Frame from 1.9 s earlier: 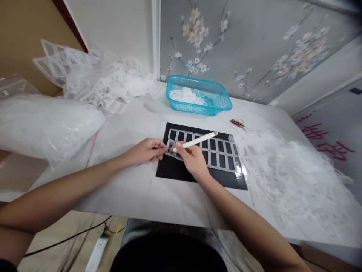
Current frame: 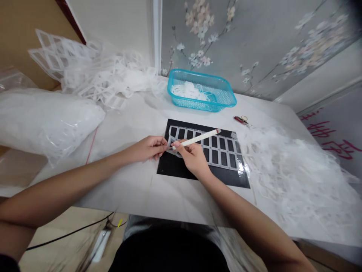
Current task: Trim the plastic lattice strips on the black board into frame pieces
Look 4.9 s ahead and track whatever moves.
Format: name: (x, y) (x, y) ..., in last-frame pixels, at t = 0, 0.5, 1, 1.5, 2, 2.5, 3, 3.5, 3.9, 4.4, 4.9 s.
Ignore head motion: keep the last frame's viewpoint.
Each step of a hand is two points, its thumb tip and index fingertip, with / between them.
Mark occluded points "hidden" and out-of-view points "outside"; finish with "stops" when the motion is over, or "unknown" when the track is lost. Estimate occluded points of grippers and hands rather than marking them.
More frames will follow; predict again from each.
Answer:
white craft knife: (197, 139) (195, 143) (197, 140) (195, 142) (203, 138) (310, 127) (280, 129) (295, 135) (201, 144) (199, 140) (195, 140)
left hand: (170, 147)/(166, 151) (169, 148)/(166, 151) (169, 148)/(166, 151) (169, 149)/(165, 152) (164, 151)/(162, 154) (159, 150)/(155, 150) (162, 150)/(158, 145) (166, 148)/(159, 140) (168, 151)/(164, 138) (170, 153)/(166, 134) (171, 153)/(170, 134)
right hand: (175, 142)/(173, 148) (173, 144)/(170, 148) (173, 142)/(172, 148) (173, 143)/(171, 148) (181, 138)/(178, 141) (274, 130)/(275, 129) (246, 138)/(243, 138) (260, 124)/(255, 122) (177, 147)/(175, 147) (178, 144)/(183, 148) (177, 143)/(180, 149)

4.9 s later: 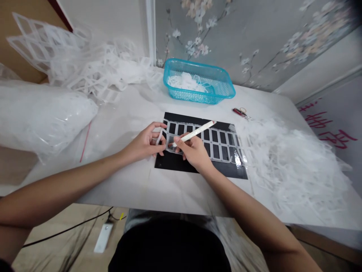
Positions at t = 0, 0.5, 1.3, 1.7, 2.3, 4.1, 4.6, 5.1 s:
white craft knife: (193, 133) (193, 133) (195, 134) (189, 142) (199, 134) (248, 140) (248, 132) (246, 134)
translucent plastic lattice strip: (208, 142) (208, 142) (207, 142) (208, 143) (213, 146) hidden (190, 141) (188, 138)
left hand: (168, 147)/(167, 128) (169, 148)/(167, 130) (169, 149)/(166, 133) (168, 147)/(161, 133) (167, 147)/(159, 132) unknown
right hand: (174, 136)/(178, 142) (174, 136)/(177, 141) (172, 141)/(177, 144) (170, 142)/(170, 146) (176, 137)/(178, 139) (236, 140)/(232, 143) (227, 133)/(223, 134) (227, 137)/(224, 136)

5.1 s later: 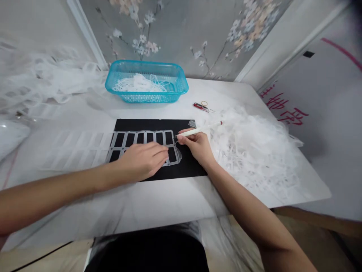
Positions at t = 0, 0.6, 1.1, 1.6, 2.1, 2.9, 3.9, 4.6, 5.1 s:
white craft knife: (197, 131) (192, 135) (191, 137) (193, 138) (196, 137) (202, 135) (242, 123) (181, 135) (185, 137)
left hand: (166, 157)/(168, 155) (161, 164)/(166, 157) (161, 164)/(167, 157) (161, 164)/(167, 157) (162, 164)/(167, 158) (161, 166)/(167, 159) (161, 150)/(165, 146) (160, 186)/(154, 186) (159, 169)/(154, 172)
right hand: (178, 137)/(179, 136) (172, 143)/(172, 143) (172, 144)/(171, 145) (172, 145)/(171, 144) (173, 144)/(171, 144) (176, 145)/(173, 144) (220, 115)/(216, 115) (163, 143)/(163, 142) (164, 146)/(162, 144)

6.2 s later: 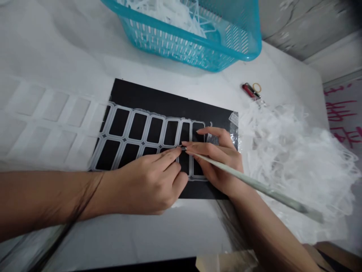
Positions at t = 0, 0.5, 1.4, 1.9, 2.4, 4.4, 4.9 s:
white craft knife: (243, 178) (338, 138) (285, 189) (270, 187) (278, 196) outside (278, 207)
translucent plastic lattice strip: (111, 138) (112, 139) (115, 147) (117, 140) (119, 142) hidden (112, 148)
small translucent plastic frame piece: hidden hidden (192, 204) (188, 188) (191, 197) hidden (172, 227)
left hand: (180, 177)/(171, 180) (180, 174)/(172, 180) (185, 193)/(188, 199) (190, 176)/(192, 171) (188, 190)/(191, 194) unknown
right hand: (195, 152)/(184, 153) (296, 118)/(296, 114) (221, 191)/(222, 187) (213, 185)/(213, 183) (212, 187)/(213, 189) (271, 140)/(266, 137) (219, 209)/(222, 204)

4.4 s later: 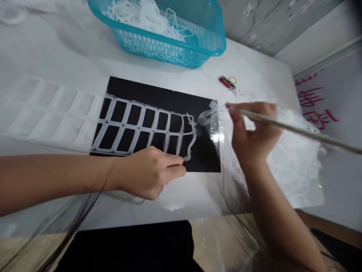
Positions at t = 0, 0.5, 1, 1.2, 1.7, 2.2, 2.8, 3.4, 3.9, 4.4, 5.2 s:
white craft knife: (288, 127) (232, 152) (222, 163) (217, 162) (216, 165) (222, 169) (219, 171) (208, 173) (239, 52) (231, 190) (239, 152)
translucent plastic lattice strip: hidden (110, 123) (110, 124) (111, 123) (111, 123) (110, 123) (109, 123) (107, 123) (101, 123) (94, 127) (105, 121)
small translucent plastic frame piece: hidden (159, 178) (144, 247) (156, 224) hidden hidden hidden hidden (162, 189) (150, 187) (169, 170)
right hand: (234, 113)/(229, 110) (195, 163)/(197, 160) (183, 161)/(182, 160) (178, 161)/(175, 159) (176, 161)/(172, 159) (179, 160)/(174, 161) (179, 161)/(174, 162) (180, 150)/(170, 150) (192, 74)/(190, 82) (187, 188)/(190, 180) (207, 146)/(210, 142)

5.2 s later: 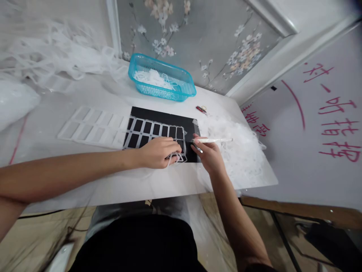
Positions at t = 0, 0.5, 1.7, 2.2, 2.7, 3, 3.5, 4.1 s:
white craft knife: (210, 141) (197, 130) (205, 128) (205, 125) (198, 126) stops
translucent plastic lattice strip: (131, 131) (130, 132) (137, 133) (139, 133) stops
small translucent plastic frame piece: (174, 158) (182, 160) (183, 158) (174, 156) (175, 157) (177, 161) stops
left hand: (178, 157)/(179, 154) (182, 155)/(183, 155) (182, 154)/(185, 156) (179, 183)/(183, 187) (176, 165)/(177, 170) (172, 154)/(173, 158) (172, 155)/(177, 159) (173, 153)/(175, 156)
right hand: (195, 140)/(196, 139) (181, 136)/(182, 135) (191, 130)/(191, 130) (185, 129)/(184, 129) (180, 134)/(180, 135) (179, 135)/(180, 136) stops

